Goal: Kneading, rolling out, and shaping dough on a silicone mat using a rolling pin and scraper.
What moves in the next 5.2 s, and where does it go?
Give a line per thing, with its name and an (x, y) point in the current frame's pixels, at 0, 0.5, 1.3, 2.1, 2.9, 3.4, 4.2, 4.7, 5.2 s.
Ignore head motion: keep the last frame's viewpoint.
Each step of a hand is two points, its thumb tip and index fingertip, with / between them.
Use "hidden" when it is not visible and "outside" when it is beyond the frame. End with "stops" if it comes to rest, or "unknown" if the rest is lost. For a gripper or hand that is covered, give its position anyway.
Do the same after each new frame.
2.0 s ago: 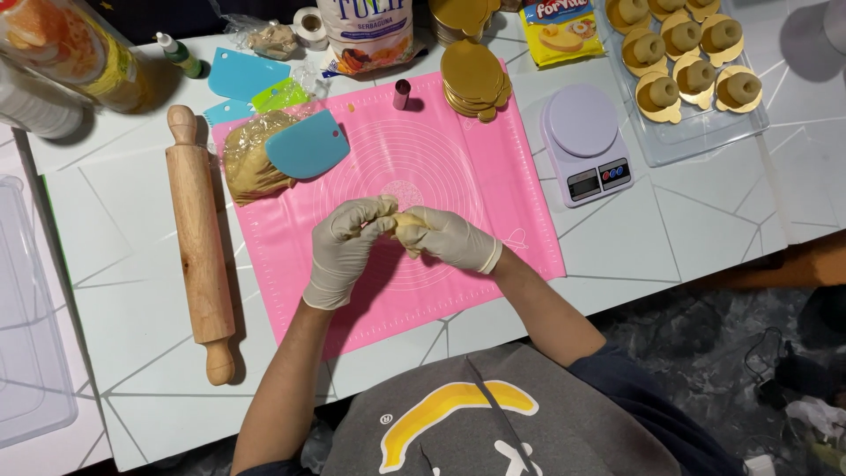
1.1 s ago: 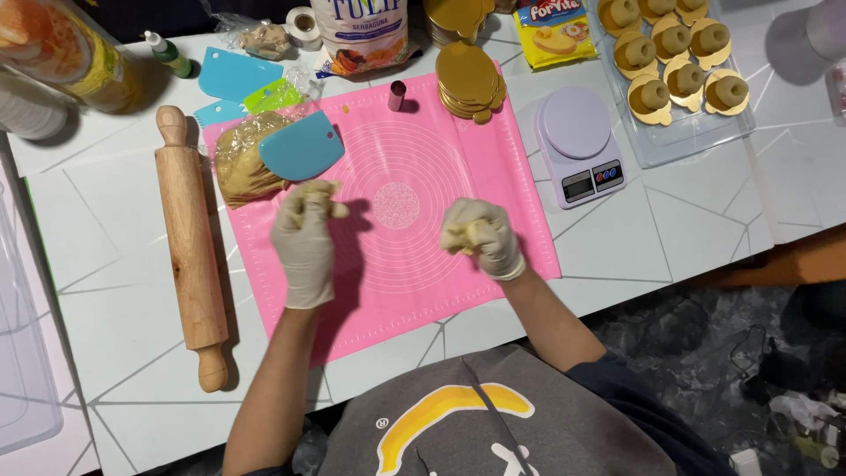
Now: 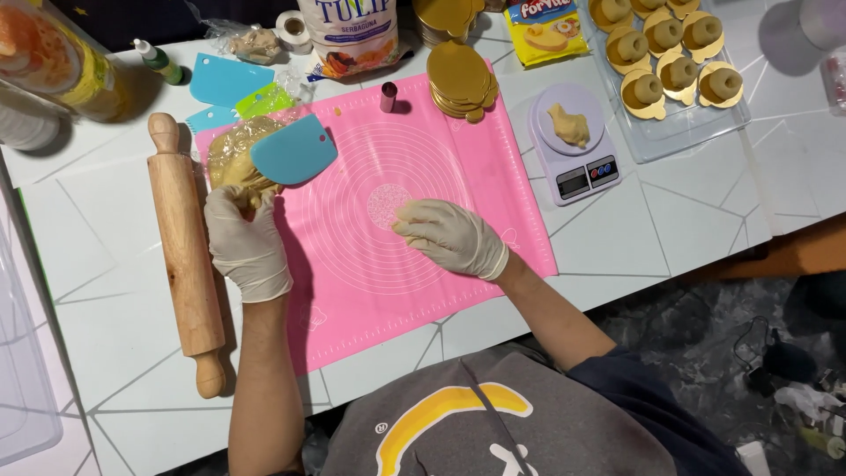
small piece of dough: (568, 126) (568, 124) (403, 223) (488, 229) (577, 118) (577, 118) (546, 125) (389, 209) (391, 224)
left hand: (270, 195)/(247, 198) (277, 192)/(255, 199) (389, 230)/(390, 216) (286, 202)/(289, 194) (262, 185)/(231, 159) (315, 203)/(327, 189) (358, 210)/(374, 202) (390, 219)/(382, 199) (402, 229)/(377, 217)
right hand: (408, 242)/(398, 227) (540, 134)/(586, 104) (392, 232)/(389, 200) (490, 206)/(498, 240) (479, 183)/(472, 170) (407, 256)/(402, 246) (521, 137)/(543, 115) (404, 194)/(399, 174) (394, 230)/(385, 201)

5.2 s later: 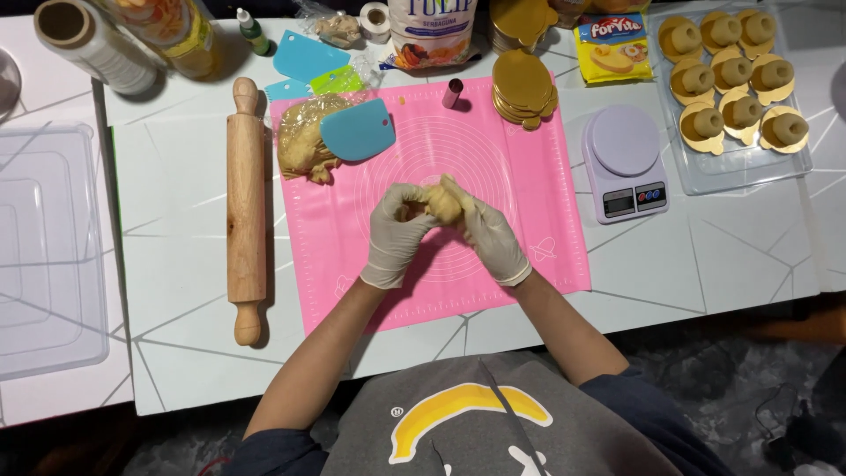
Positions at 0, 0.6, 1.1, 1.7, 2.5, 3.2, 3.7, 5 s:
small piece of dough: (443, 204) (441, 197) (438, 197) (435, 198) (455, 179) stops
wooden rolling pin: (246, 210) (246, 210) (246, 210) (236, 204) (419, 183) (419, 190) (418, 199) (423, 232)
left hand: (448, 215)/(426, 200) (430, 210)/(426, 170) (332, 202)/(309, 164) (271, 233)/(220, 228) (421, 210)/(403, 180) (407, 181)/(383, 191) (399, 182)/(384, 186) (404, 216)/(412, 169)
right hand: (443, 211)/(438, 184) (458, 197)/(454, 159) (448, 205)/(443, 170) (419, 202)/(421, 193) (459, 136)/(469, 146) (467, 155)/(465, 144) (466, 159)/(465, 138) (483, 219)/(484, 184)

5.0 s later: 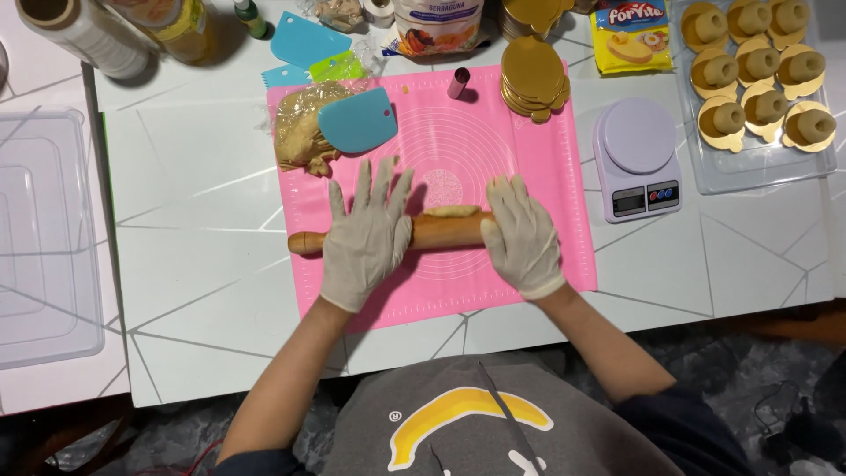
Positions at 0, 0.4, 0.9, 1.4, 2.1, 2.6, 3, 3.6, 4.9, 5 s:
small piece of dough: (452, 212) (452, 212) (465, 218) (454, 218) (423, 185) stops
wooden rolling pin: (422, 233) (422, 228) (420, 234) (423, 264) (410, 172) (409, 168) (410, 177) (411, 188) (415, 220) (417, 235)
left hand: (402, 216)/(411, 168) (407, 213)/(411, 163) (461, 217)/(457, 204) (431, 202)/(420, 188) (397, 159)/(372, 101) (390, 152)/(376, 99) (392, 171)/(378, 119) (394, 192)/(379, 141) (402, 230)/(384, 189) (402, 250)/(390, 206)
right hand: (485, 221)/(487, 184) (482, 207)/(481, 176) (472, 211)/(472, 179) (468, 282)/(475, 238) (478, 124)/(471, 131) (472, 126)/(463, 118) (470, 145)/(466, 139) (474, 159)/(466, 138) (475, 192)/(472, 165) (481, 223)/(482, 188)

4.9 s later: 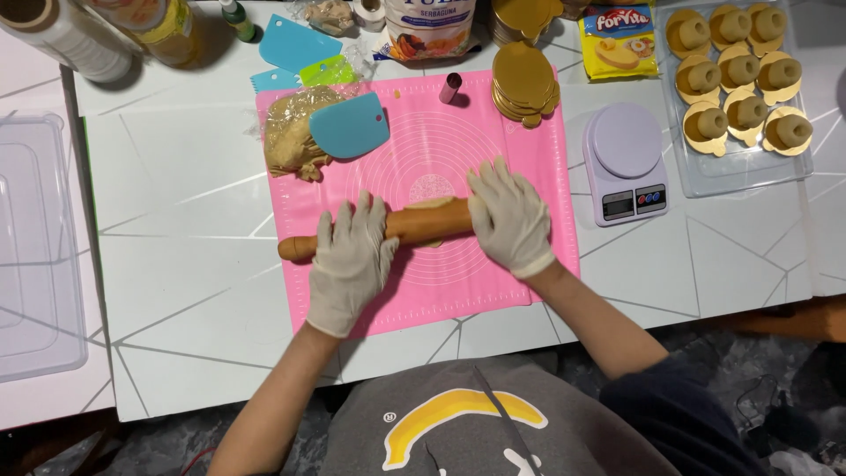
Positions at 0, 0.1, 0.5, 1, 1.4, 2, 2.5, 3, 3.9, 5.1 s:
small piece of dough: (430, 206) (430, 206) (430, 206) (444, 214) (439, 229) (440, 224) (425, 226) (425, 216) stops
wooden rolling pin: (411, 226) (414, 242) (411, 217) (409, 231) (411, 244) (409, 244) (408, 283) (410, 225) (396, 172) (394, 160)
left hand: (397, 236)/(380, 195) (398, 256)/(386, 213) (392, 217)/(379, 170) (443, 238)/(439, 192) (446, 211)/(435, 210) (451, 215)/(446, 207) (420, 189)/(410, 175) (397, 251)/(379, 198) (385, 160)/(364, 103) (383, 191)/(364, 140)
right hand: (470, 197)/(467, 171) (476, 229)/(477, 193) (469, 178)/(463, 155) (467, 204)/(464, 175) (456, 213)/(456, 173) (460, 213)/(458, 176) (452, 293)/(462, 250) (452, 235)/(453, 193) (447, 129)/(433, 109) (434, 172)/(443, 120)

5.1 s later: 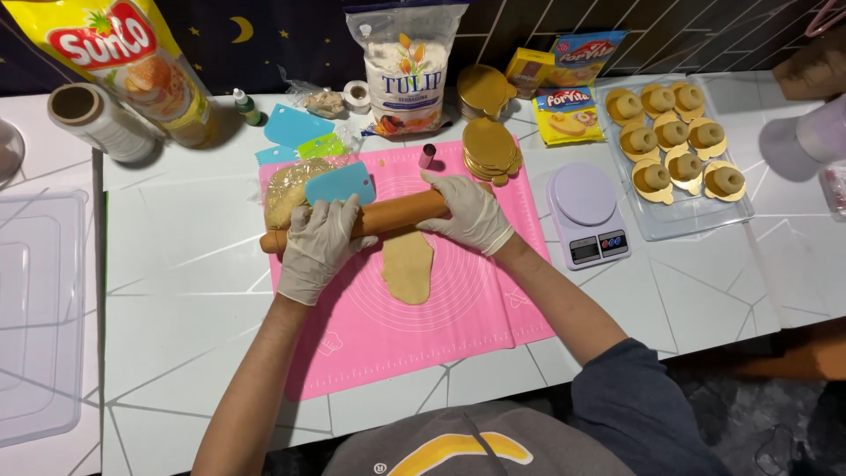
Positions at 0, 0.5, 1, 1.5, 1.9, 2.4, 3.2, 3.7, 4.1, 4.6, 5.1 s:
wooden rolling pin: (382, 217) (387, 219) (396, 264) (399, 269) (397, 242) (392, 230) (406, 296) (408, 296) (222, 251) (216, 266) (196, 273)
left hand: (373, 245)/(355, 201) (379, 248)/(354, 200) (389, 272)/(365, 237) (387, 271)/(377, 225) (386, 229)/(369, 181) (375, 208)/(354, 160) (393, 321)/(376, 269) (384, 329)/(368, 279) (261, 287)/(209, 280) (247, 289)/(198, 287) (268, 241)/(232, 225)
right hand: (418, 226)/(423, 182) (435, 231)/(441, 183) (434, 253)/(437, 220) (443, 261)/(443, 238) (440, 211)/(438, 202) (436, 188)/(432, 180) (455, 297)/(459, 259) (452, 284)/(448, 258) (407, 219)/(404, 201) (398, 229)/(403, 210) (400, 230)/(404, 224)

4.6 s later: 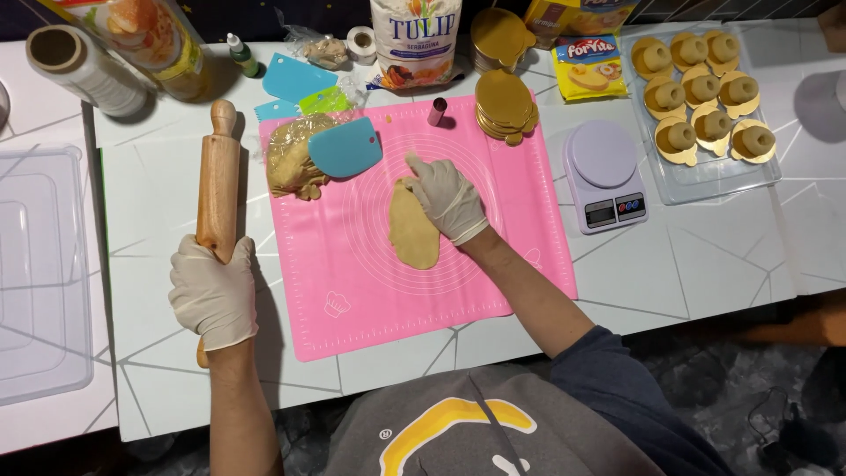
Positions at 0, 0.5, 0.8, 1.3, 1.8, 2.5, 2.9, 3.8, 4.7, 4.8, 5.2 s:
small piece of dough: (414, 225) (417, 233) (425, 241) (440, 215) (437, 225) (416, 181) (448, 177) (431, 195) (417, 176) (431, 166) (429, 180)
wooden rolling pin: (217, 225) (195, 228) stops
left hand: (250, 248)/(200, 245) (269, 197)/(230, 178) (415, 215)/(424, 185) (445, 215)/(446, 208) (434, 207)/(442, 204) (417, 188)/(421, 169) (424, 198)/(405, 155) (432, 213)/(424, 192) (419, 192)/(396, 172) (425, 194)/(393, 162) (422, 197)/(423, 183)
right hand: (405, 188)/(410, 168) (407, 188)/(411, 182) (400, 203)/(405, 193) (420, 170)/(425, 157) (420, 190)/(415, 185) (414, 201)/(415, 168) (441, 186)/(440, 165) (424, 204)/(411, 192) (427, 193)/(426, 162) (434, 183)/(442, 151) (441, 190)/(439, 160)

